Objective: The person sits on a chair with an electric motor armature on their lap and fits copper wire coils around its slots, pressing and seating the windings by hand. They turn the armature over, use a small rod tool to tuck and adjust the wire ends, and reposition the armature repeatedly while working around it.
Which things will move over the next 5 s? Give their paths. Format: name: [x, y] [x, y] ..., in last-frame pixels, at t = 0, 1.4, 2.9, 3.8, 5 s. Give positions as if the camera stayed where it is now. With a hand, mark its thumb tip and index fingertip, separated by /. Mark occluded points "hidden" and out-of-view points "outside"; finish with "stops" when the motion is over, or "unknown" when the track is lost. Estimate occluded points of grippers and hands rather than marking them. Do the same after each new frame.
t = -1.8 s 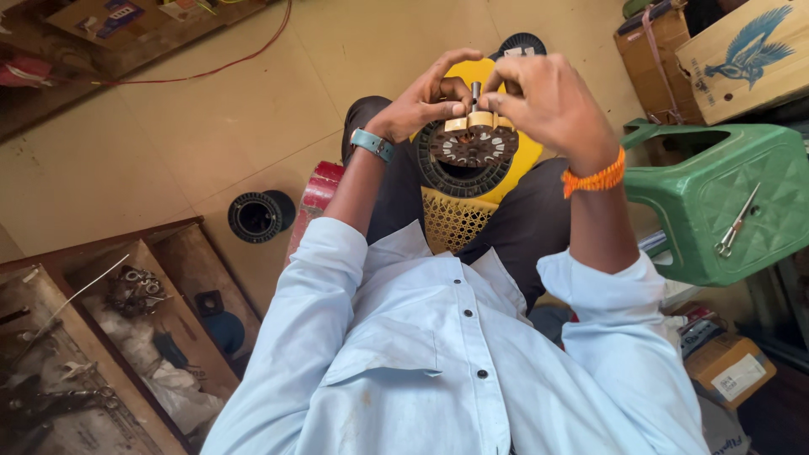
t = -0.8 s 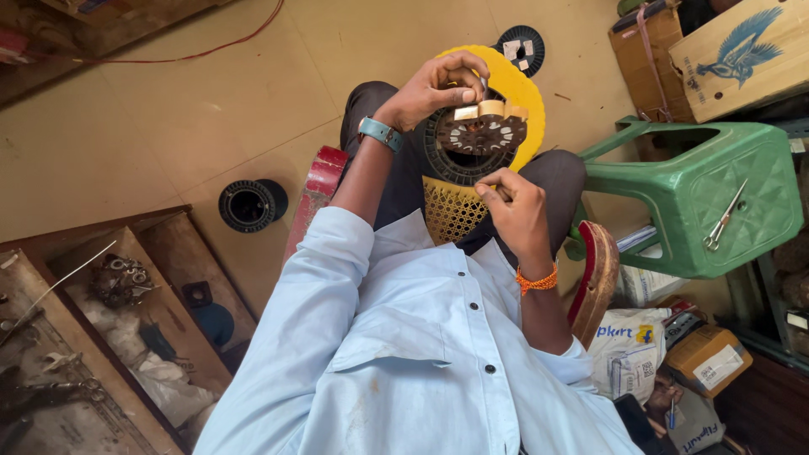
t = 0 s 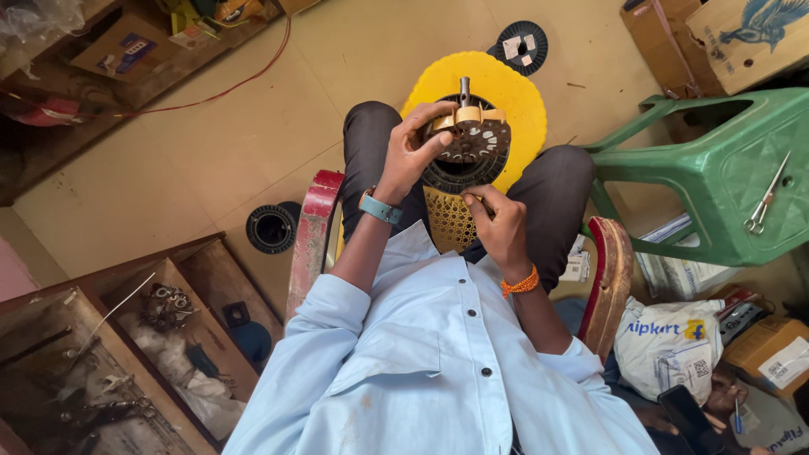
left hand: [452, 138]/[454, 109] [472, 141]/[465, 111] [458, 107]/[465, 60] [467, 101]/[471, 73] [369, 291]/[389, 267]
right hand: [469, 197]/[469, 195] [468, 77]/[468, 69] [473, 98]/[489, 88] [465, 162]/[474, 161] [608, 243]/[619, 229]

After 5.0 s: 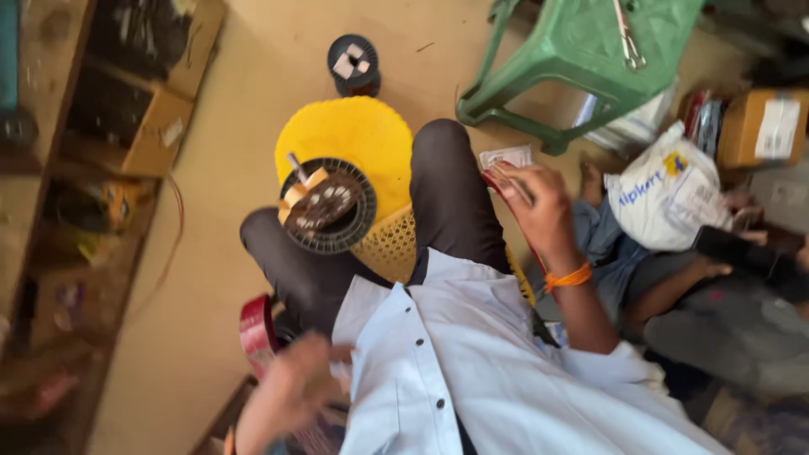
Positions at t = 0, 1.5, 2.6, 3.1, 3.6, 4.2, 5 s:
left hand: [343, 379]/[347, 346] [318, 378]/[339, 366] [331, 415]/[330, 409] [333, 443]/[346, 426] outside/[354, 440] [347, 429]/[350, 383] [318, 209]/[263, 178]
right hand: [506, 189]/[505, 172] [586, 297]/[590, 299] [699, 255]/[662, 230] [683, 229]/[658, 217] [620, 190]/[612, 195] [596, 177]/[588, 181] [331, 72]/[326, 77]

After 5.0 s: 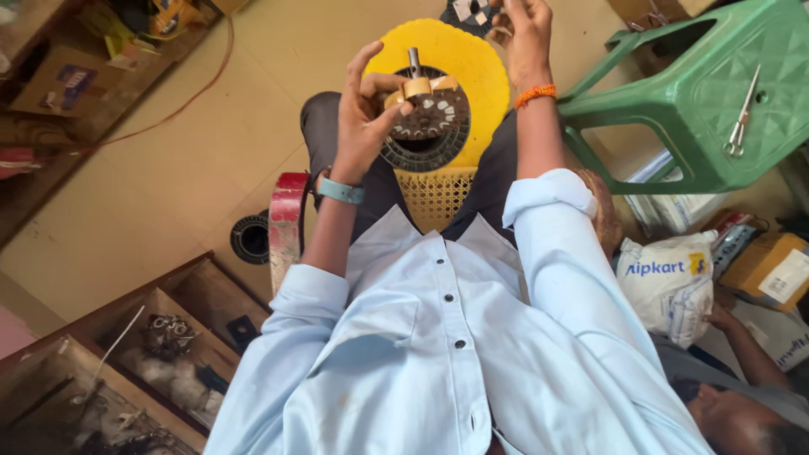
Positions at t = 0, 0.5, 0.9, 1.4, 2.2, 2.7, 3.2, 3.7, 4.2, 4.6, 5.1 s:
left hand: [411, 109]/[377, 46] [414, 111]/[384, 47] [436, 99]/[402, 20] [428, 107]/[388, 25] [427, 115]/[379, 27] [423, 123]/[396, 78] [400, 119]/[374, 60] [419, 112]/[413, 76] [426, 111]/[420, 87] [430, 111]/[424, 85] [433, 109]/[429, 84]
right hand: outside [475, 113]/[473, 86] [493, 86]/[484, 81] [529, 103]/[518, 103] [560, 95]/[543, 100] [537, 87]/[521, 96] [526, 83]/[510, 89] [457, 73]/[451, 69] [427, 87]/[426, 59] [427, 85]/[433, 65] [440, 77]/[442, 65]

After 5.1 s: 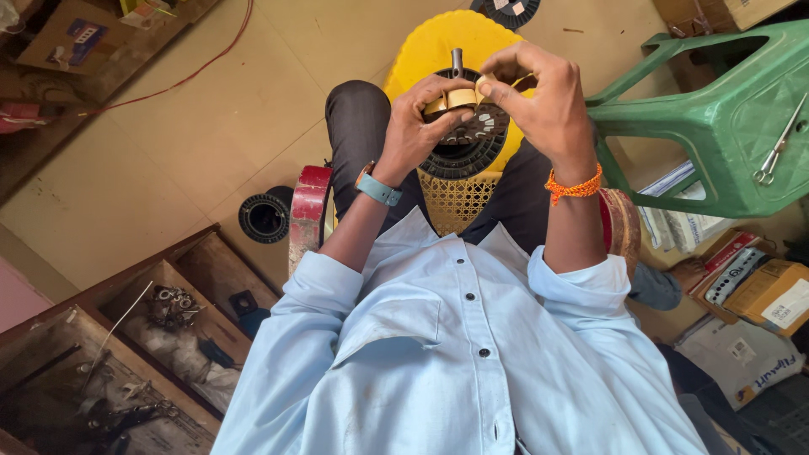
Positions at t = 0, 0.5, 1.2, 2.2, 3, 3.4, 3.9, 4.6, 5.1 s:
motor armature with steel shaft: [463, 111] [468, 112] [475, 111] [435, 119] [422, 106] [441, 115] [454, 115] stops
steel scissors: [779, 145] [779, 145] [779, 145] [779, 145] [779, 145] [779, 145] [777, 110] [555, 233] [521, 184]
left hand: [470, 116]/[469, 89] [479, 121]/[475, 88] [488, 118]/[483, 86] [436, 114]/[429, 91] [400, 101]/[376, 87] [435, 115]/[409, 88] [448, 172]/[450, 167] [508, 258]/[515, 234] [414, 160]/[413, 145]
right hand: [484, 85]/[488, 71] [490, 86]/[492, 63] [497, 91]/[499, 49] [774, 158]/[780, 161] [596, 256]/[596, 251] [792, 203]/[785, 204] [766, 120]/[774, 114] [590, 224]/[584, 214] [515, 190]/[517, 158]

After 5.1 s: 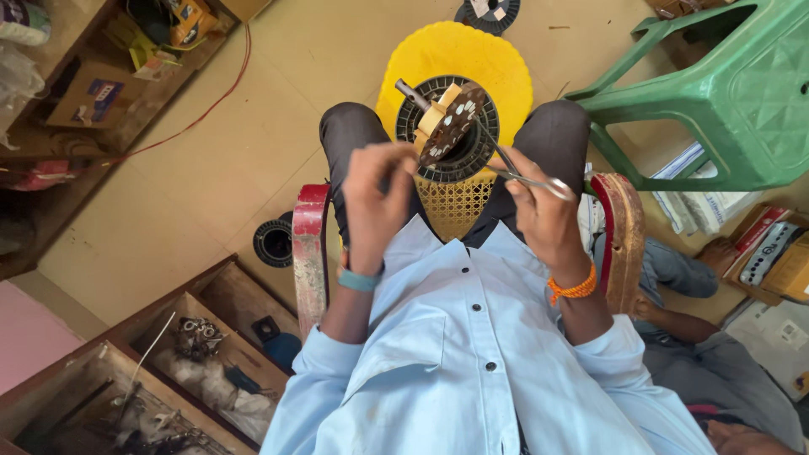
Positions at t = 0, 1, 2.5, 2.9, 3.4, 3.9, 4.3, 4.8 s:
steel scissors: [516, 174] [478, 161] [467, 154] [474, 157] [469, 156] [470, 154] [471, 153] [467, 141]
left hand: [414, 163]/[412, 150] [419, 125]/[423, 105] [422, 115]/[423, 114] stops
right hand: [510, 180]/[508, 151] [483, 180]/[480, 147] [482, 180]/[475, 147] [483, 179]/[480, 148] [476, 180]/[474, 146] unknown

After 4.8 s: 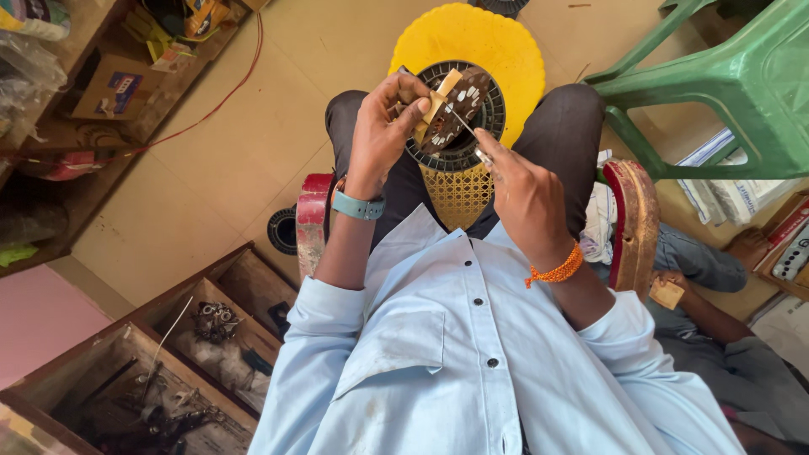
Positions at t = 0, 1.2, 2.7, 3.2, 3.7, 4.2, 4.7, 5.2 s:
steel scissors: [470, 131] [470, 130] [468, 130] [471, 128] [469, 126] [478, 124] [516, 198] [539, 225]
left hand: [430, 102]/[426, 98] [429, 102]/[432, 93] [438, 109]/[438, 97] [438, 106]/[437, 98] [441, 98]/[444, 93] [440, 99]/[440, 90] [434, 98]/[435, 94] [436, 107]/[426, 81]
right hand: [490, 161]/[480, 126] [491, 165]/[483, 127] [488, 161]/[485, 130] [484, 160]/[487, 128] [491, 154]/[480, 123] [504, 150]/[497, 129] [527, 216]/[523, 198] [550, 239]/[547, 228]

